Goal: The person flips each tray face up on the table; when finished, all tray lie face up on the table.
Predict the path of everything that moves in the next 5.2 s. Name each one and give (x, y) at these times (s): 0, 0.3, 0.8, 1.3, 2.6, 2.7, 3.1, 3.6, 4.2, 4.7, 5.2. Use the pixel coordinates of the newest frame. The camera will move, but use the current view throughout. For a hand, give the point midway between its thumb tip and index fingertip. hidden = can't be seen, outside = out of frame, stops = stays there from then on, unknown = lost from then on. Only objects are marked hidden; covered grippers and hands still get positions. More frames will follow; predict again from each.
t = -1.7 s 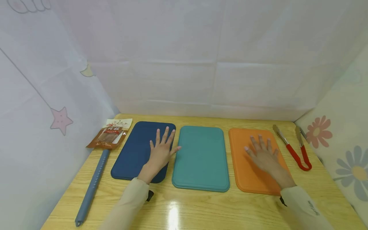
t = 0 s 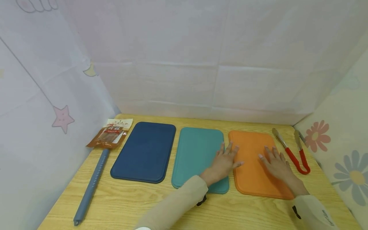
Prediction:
orange tray: (258, 163) (258, 163) (258, 163) (258, 163) (260, 160) (260, 160) (261, 161) (262, 158) (263, 156) (263, 154) (263, 152)
left hand: (236, 154) (243, 159) (245, 161) (239, 163) (241, 162) (241, 162) (240, 163) (240, 162) (240, 161) (242, 163) (250, 175)
right hand: (258, 151) (259, 152) (260, 155) (262, 155) (269, 149) (272, 149) (277, 147) (279, 143) (281, 139) (276, 131) (276, 128)

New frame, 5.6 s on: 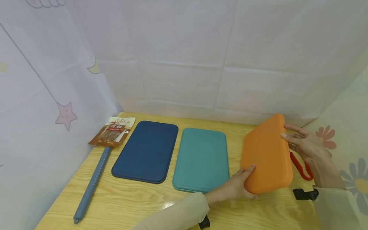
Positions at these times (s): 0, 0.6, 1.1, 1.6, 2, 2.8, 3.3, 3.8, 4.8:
orange tray: (266, 155) (263, 153) (258, 150) (255, 151) (251, 153) (250, 155) (252, 158) (250, 160) (257, 164)
left hand: (252, 180) (250, 179) (249, 176) (250, 174) (251, 170) (246, 157) (245, 164) (241, 166) (243, 157)
right hand: (279, 130) (269, 125) (258, 123) (251, 123) (244, 123) (236, 126) (235, 128) (256, 152) (265, 166)

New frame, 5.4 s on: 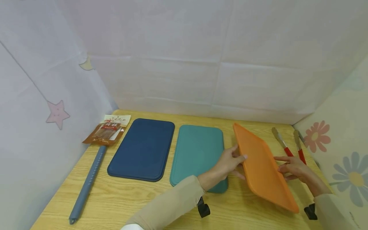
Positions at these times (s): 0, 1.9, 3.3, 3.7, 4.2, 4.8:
left hand: (241, 150) (232, 163) (185, 144) (181, 146) (178, 149) (179, 150)
right hand: (272, 164) (278, 158) (238, 142) (219, 144) (215, 149) (215, 148)

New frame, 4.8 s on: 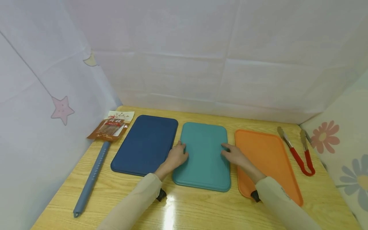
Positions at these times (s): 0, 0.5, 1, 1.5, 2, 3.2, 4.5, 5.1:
teal tray: (202, 155) (202, 155) (203, 154) (206, 151) (207, 151) (213, 149) (211, 145) (200, 143)
left hand: (181, 148) (182, 148) (182, 146) (185, 144) (185, 152) (189, 176) (197, 174) (193, 171)
right hand: (218, 147) (222, 143) (226, 140) (227, 137) (227, 135) (230, 126) (220, 115) (213, 141)

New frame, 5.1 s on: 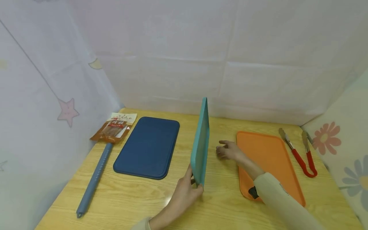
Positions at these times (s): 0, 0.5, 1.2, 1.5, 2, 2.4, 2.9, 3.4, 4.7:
teal tray: (201, 144) (199, 147) (203, 152) (207, 155) stops
left hand: (194, 171) (195, 168) (172, 144) (175, 145) (175, 152) (177, 154) (176, 154) (173, 152) (129, 141)
right hand: (214, 142) (213, 151) (222, 150) (225, 150) (227, 147) (226, 145) (226, 146) (228, 147) (164, 140)

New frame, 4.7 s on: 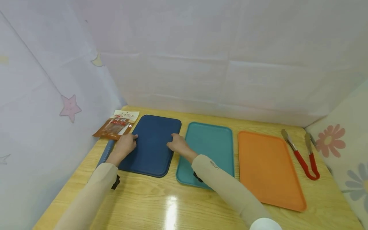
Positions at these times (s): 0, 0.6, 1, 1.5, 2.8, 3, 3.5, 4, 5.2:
dark blue tray: (151, 145) (151, 144) (151, 144) (153, 141) (156, 141) (156, 140) (158, 137) stops
left hand: (131, 138) (130, 140) (128, 140) (130, 139) (131, 163) (131, 165) (134, 165) (137, 161) (142, 143)
right hand: (165, 138) (167, 138) (169, 135) (172, 131) (171, 125) (171, 123) (171, 116) (168, 111) (160, 106)

